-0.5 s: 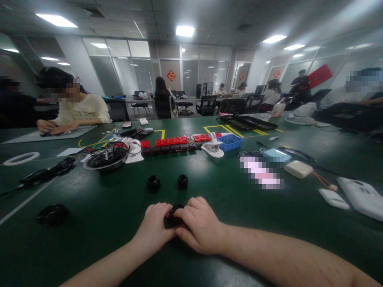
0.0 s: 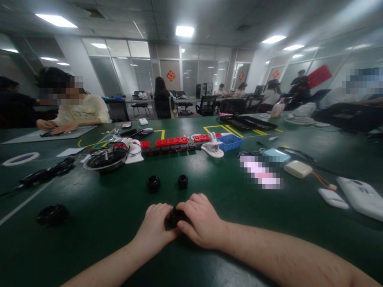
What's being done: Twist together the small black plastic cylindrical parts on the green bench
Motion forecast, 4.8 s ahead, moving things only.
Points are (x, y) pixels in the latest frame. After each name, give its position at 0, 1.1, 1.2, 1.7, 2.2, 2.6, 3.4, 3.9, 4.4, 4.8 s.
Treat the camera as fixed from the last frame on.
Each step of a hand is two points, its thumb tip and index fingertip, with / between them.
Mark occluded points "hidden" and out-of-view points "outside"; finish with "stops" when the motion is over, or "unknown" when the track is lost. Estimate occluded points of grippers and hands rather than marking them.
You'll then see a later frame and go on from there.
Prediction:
right hand: (179, 223)/(177, 212) (176, 227)/(174, 211) (175, 229)/(174, 211) (173, 232)/(171, 214) (174, 234)/(171, 215) (177, 229)/(173, 217) (172, 240)/(170, 217) (169, 260)/(169, 235) (173, 252)/(173, 239) (177, 233)/(174, 219)

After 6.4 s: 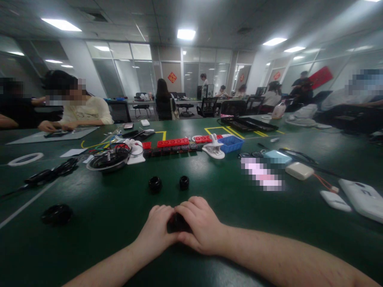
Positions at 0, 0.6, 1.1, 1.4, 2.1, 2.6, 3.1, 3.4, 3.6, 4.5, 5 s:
left hand: (183, 231)/(177, 223) (178, 229)/(177, 224) (177, 229)/(178, 223) (179, 229)/(178, 223) (176, 225)/(178, 226) (175, 224)/(175, 223) (179, 227)/(175, 222) (181, 226)/(177, 223) (183, 227)/(178, 223) stops
right hand: (177, 240)/(174, 214) (180, 230)/(172, 215) (182, 229)/(173, 213) (182, 228)/(173, 214) (180, 248)/(174, 237) (180, 246)/(175, 240) (181, 229)/(177, 220) (181, 223)/(180, 213) (180, 222)/(180, 212) (179, 224)/(179, 213) (177, 230)/(175, 216)

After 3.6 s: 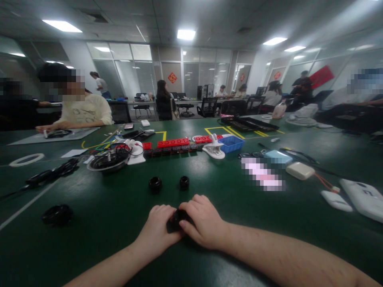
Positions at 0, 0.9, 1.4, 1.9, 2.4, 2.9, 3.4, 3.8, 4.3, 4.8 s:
right hand: (181, 222)/(180, 213) (179, 225)/(179, 213) (177, 230)/(175, 216) (181, 226)/(173, 216) (182, 224)/(173, 213) (185, 224)/(174, 210) (184, 224)/(174, 211) (179, 234)/(175, 221) (179, 251)/(179, 244) (182, 232)/(176, 222)

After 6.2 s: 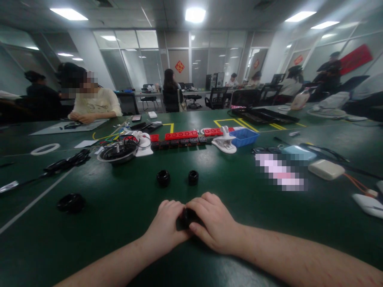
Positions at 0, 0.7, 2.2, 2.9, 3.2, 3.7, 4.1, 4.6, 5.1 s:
left hand: (193, 227)/(185, 222) (191, 226)/(187, 221) (193, 228)/(188, 222) (187, 225)/(188, 222) (186, 223)/(186, 224) (187, 221)/(185, 221) (190, 223)/(186, 218) (193, 223)/(187, 219) (193, 224)/(188, 219)
right hand: (190, 225)/(187, 212) (187, 230)/(183, 214) (191, 220)/(188, 211) (188, 239)/(179, 223) (187, 249)/(180, 233) (189, 251)/(182, 235) (192, 232)/(185, 217) (192, 220)/(188, 208) (191, 220)/(188, 206)

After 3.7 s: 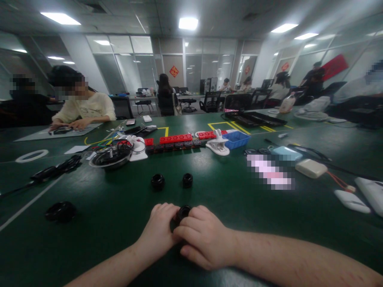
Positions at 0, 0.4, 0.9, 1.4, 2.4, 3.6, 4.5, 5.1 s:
left hand: (181, 224)/(180, 224) (184, 226)/(180, 221) (187, 225)/(181, 222) (187, 227)/(182, 222) (187, 228)/(182, 221) (185, 229)/(183, 221) (186, 229)/(180, 226) (182, 225)/(181, 225)
right hand: (181, 252)/(176, 238) (185, 234)/(179, 220) (186, 222)/(182, 211) (184, 222)/(181, 209) (180, 239)/(175, 214) (179, 244)/(178, 230) (184, 222)/(178, 211) (173, 256)/(176, 236)

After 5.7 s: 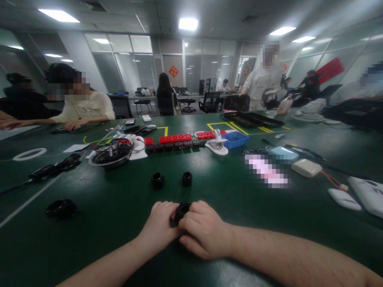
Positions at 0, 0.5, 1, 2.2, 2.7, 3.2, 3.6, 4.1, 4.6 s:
left hand: (181, 222)/(177, 222) (186, 222)/(179, 222) (189, 225)/(181, 222) (187, 227)/(182, 222) (184, 227)/(180, 222) (184, 227)/(177, 224) (185, 229)/(177, 223) (185, 228)/(181, 221) (180, 223)/(179, 224)
right hand: (182, 241)/(182, 233) (185, 221)/(182, 210) (186, 217)/(182, 203) (179, 231)/(175, 212) (181, 227)/(173, 218) (184, 224)/(180, 207) (183, 223)/(179, 211) (182, 229)/(175, 215) (183, 242)/(172, 232)

